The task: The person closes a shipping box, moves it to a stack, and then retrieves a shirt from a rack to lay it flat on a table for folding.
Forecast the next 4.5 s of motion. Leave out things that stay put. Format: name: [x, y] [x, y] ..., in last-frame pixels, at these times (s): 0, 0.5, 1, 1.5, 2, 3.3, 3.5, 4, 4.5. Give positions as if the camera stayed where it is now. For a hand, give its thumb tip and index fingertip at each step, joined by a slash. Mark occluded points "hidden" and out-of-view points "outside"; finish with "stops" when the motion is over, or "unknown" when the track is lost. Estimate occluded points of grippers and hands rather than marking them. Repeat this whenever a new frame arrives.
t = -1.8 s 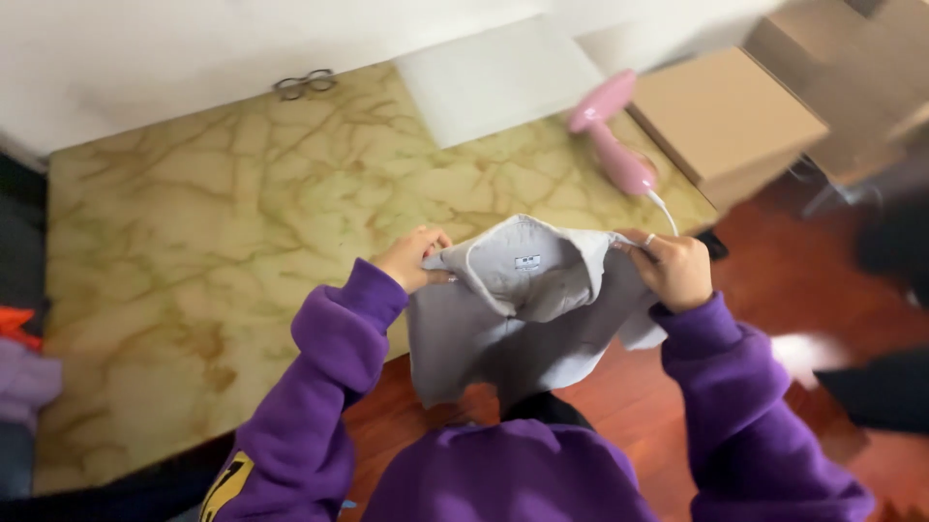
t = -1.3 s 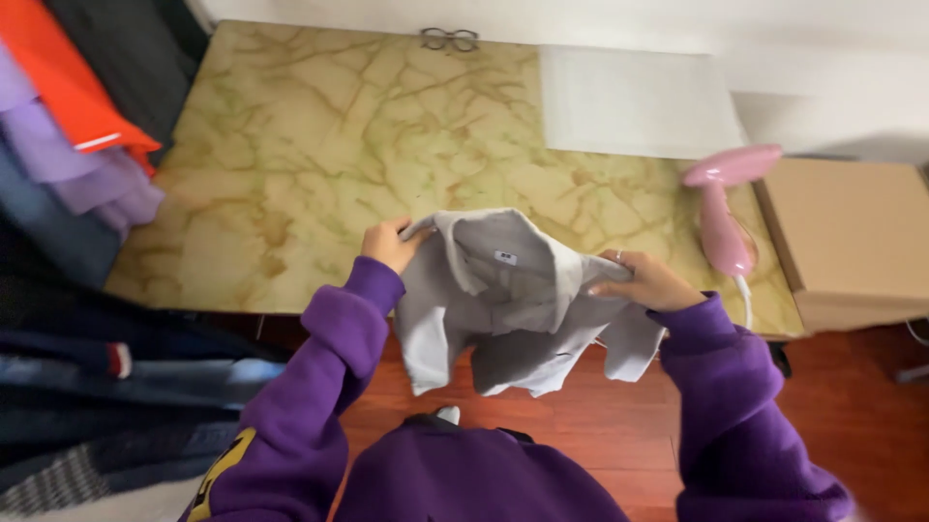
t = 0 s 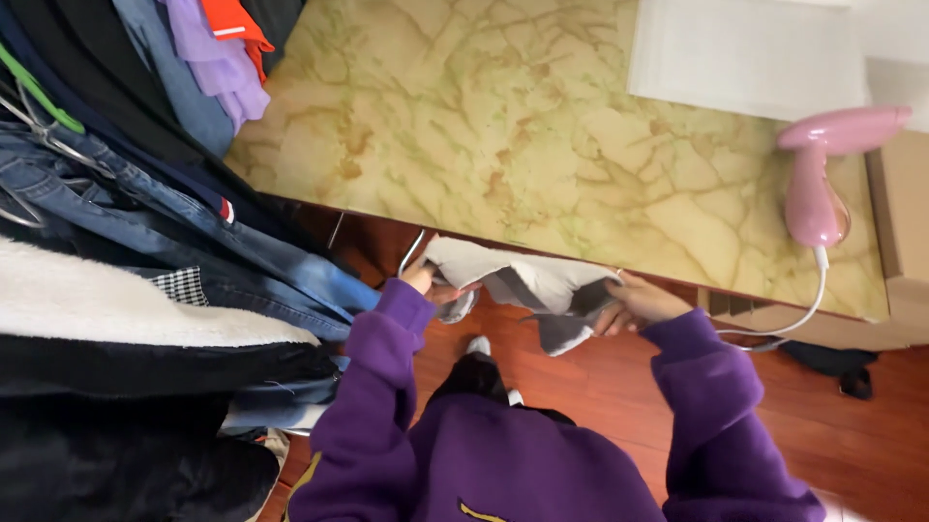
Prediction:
light gray short-sleeved button-up shirt: [520, 290] [509, 298] [522, 282] [532, 229] [536, 175] [538, 134] [538, 134] [542, 128] [544, 123]
left hand: [444, 257]/[441, 238] [438, 237]/[437, 217] [453, 237]/[446, 220] [446, 157]/[458, 135] [481, 46]/[489, 40] [491, 73]/[490, 62] [491, 66]/[489, 53] [560, 49]/[551, 35] [555, 55]/[555, 43]
right hand: [605, 284]/[604, 271] [613, 272]/[611, 262] [613, 258]/[611, 257] [656, 180]/[652, 174] [663, 69]/[662, 61] [584, 83]/[593, 64] [606, 78]/[620, 63] [563, 76]/[565, 57] [567, 53]/[570, 40]

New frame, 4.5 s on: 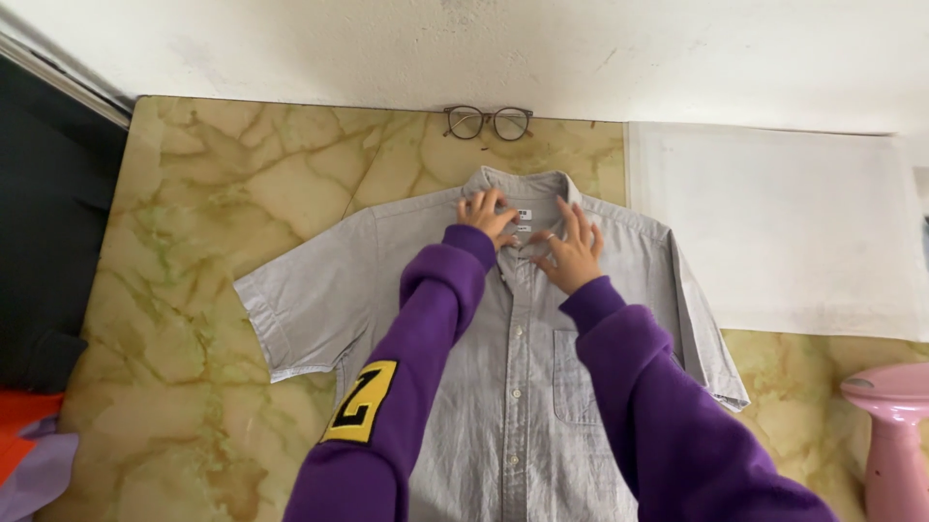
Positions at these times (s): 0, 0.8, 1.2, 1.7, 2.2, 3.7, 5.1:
light gray short-sleeved button-up shirt: [517, 370] [514, 369] [517, 369] [518, 370] [515, 370] [503, 391] [505, 400]
left hand: [512, 241]/[510, 223] [512, 223]/[503, 209] [522, 263]/[518, 250] [526, 266]/[530, 243] [522, 265]/[520, 254] [565, 343]/[545, 306] [551, 356]/[542, 323]
right hand: [534, 261]/[535, 242] [524, 251]/[538, 222] [541, 263]/[554, 260] [540, 264]/[537, 239] [534, 264]/[530, 246] [575, 323]/[590, 292] [767, 307]/[768, 303]

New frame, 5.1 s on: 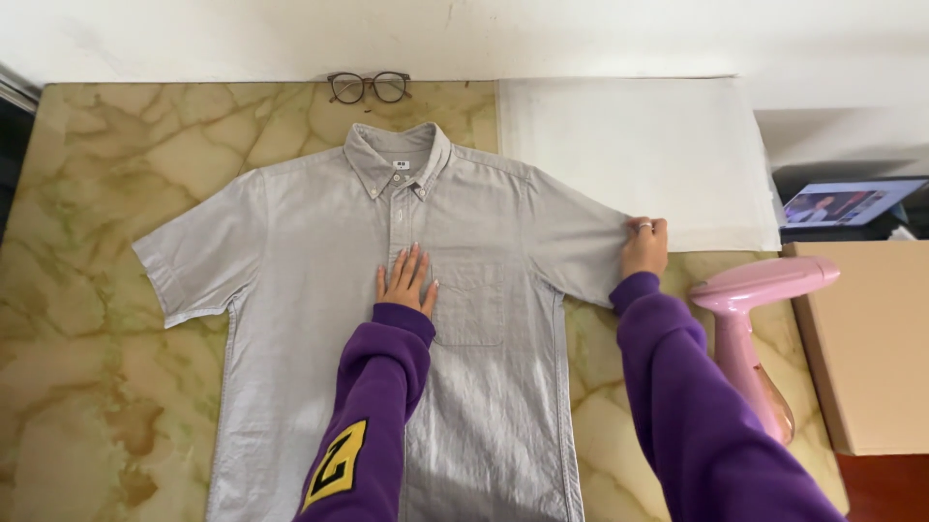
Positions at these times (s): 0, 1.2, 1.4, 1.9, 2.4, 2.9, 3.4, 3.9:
right hand: [633, 230]/[633, 226] [534, 218]/[543, 188] [523, 214]/[538, 187] [532, 236]/[551, 200] [495, 232]/[513, 201] [431, 210]/[446, 174] [462, 222]/[458, 199] [522, 328]/[538, 292]

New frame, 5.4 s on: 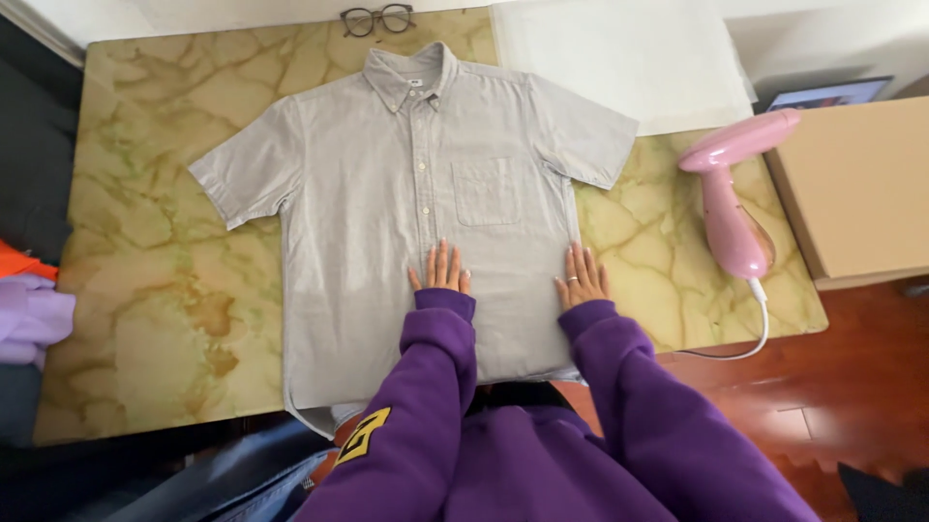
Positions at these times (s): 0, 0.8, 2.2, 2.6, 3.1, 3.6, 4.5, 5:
light gray short-sleeved button-up shirt: [427, 225] [427, 225] [427, 225] [427, 225] [427, 225] [446, 221] [450, 224] [440, 228]
left hand: [466, 276]/[457, 252] [488, 290]/[477, 265] [463, 337]/[459, 309] [354, 374]/[333, 349] [329, 377]/[314, 352] [306, 378]/[291, 375] [302, 375]/[296, 377] [297, 377]/[287, 381]
right hand: [556, 282]/[569, 253] [570, 332]/[578, 301] [467, 347]/[468, 313] [457, 368]/[454, 333] [455, 369]/[448, 336] [457, 368]/[449, 336] [456, 352]/[452, 320] [457, 349]/[455, 316]

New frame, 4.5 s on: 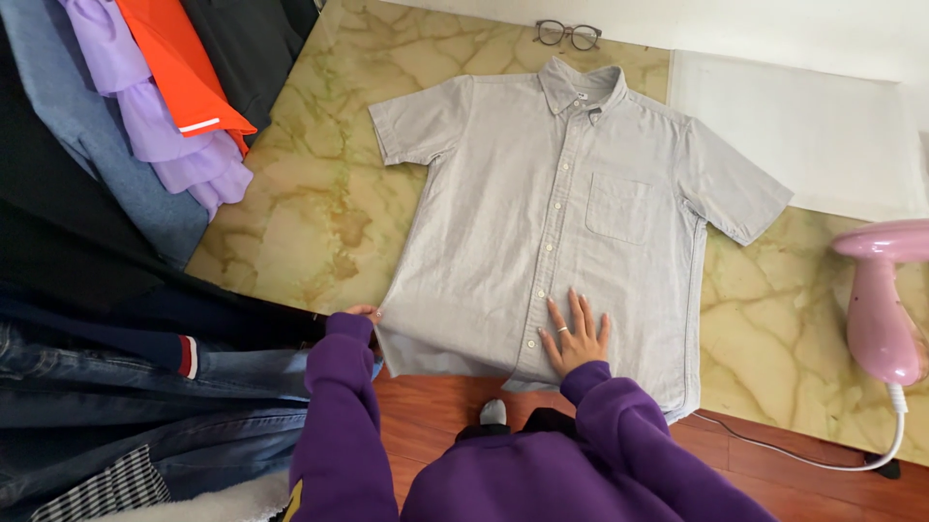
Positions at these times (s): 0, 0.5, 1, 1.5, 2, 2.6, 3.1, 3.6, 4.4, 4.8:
left hand: [379, 311]/[372, 312] [382, 306]/[371, 307] [533, 318]/[527, 290] [478, 295]/[457, 266] [508, 277]/[498, 245] [476, 253]/[455, 225] [475, 253]/[453, 226] [585, 248]/[579, 222] [471, 204]/[456, 181] [528, 219]/[507, 185]
right hand: [542, 332]/[549, 302] [545, 330]/[553, 299] [543, 329]/[552, 298] [544, 330]/[553, 299] [546, 327]/[554, 298] [550, 281]/[563, 251] [642, 263]/[658, 239] [646, 264]/[661, 241] [650, 261]/[666, 237] [598, 253]/[631, 217]

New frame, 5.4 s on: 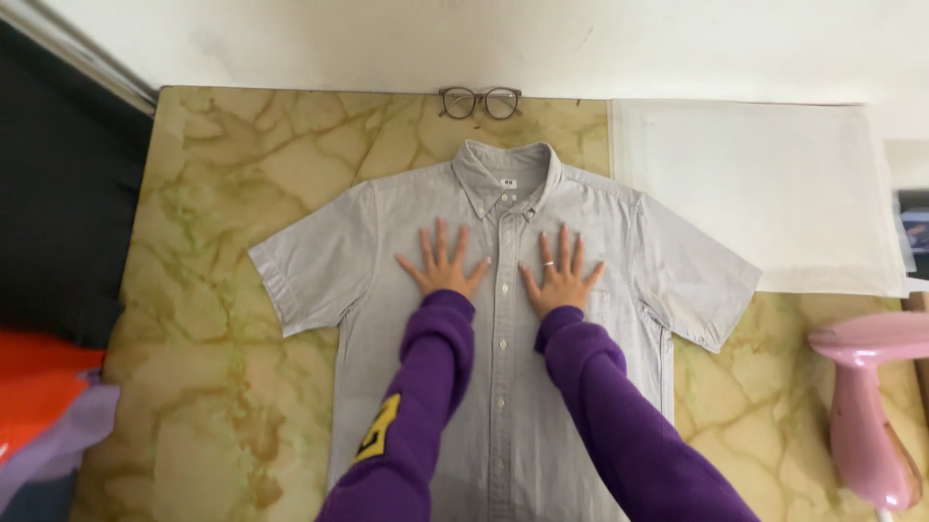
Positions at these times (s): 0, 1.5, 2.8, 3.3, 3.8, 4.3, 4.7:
left hand: [486, 262]/[465, 228] [472, 347]/[460, 311] [387, 369]/[370, 338] [417, 348]/[381, 314] [419, 392]/[392, 349] [423, 365]/[396, 330] [417, 391]/[391, 358]
right hand: [521, 267]/[541, 236] [481, 380]/[477, 347] [636, 407]/[657, 381] [635, 408]/[655, 382] [635, 411]/[655, 385] [636, 410]/[657, 385] [543, 365]/[553, 341]

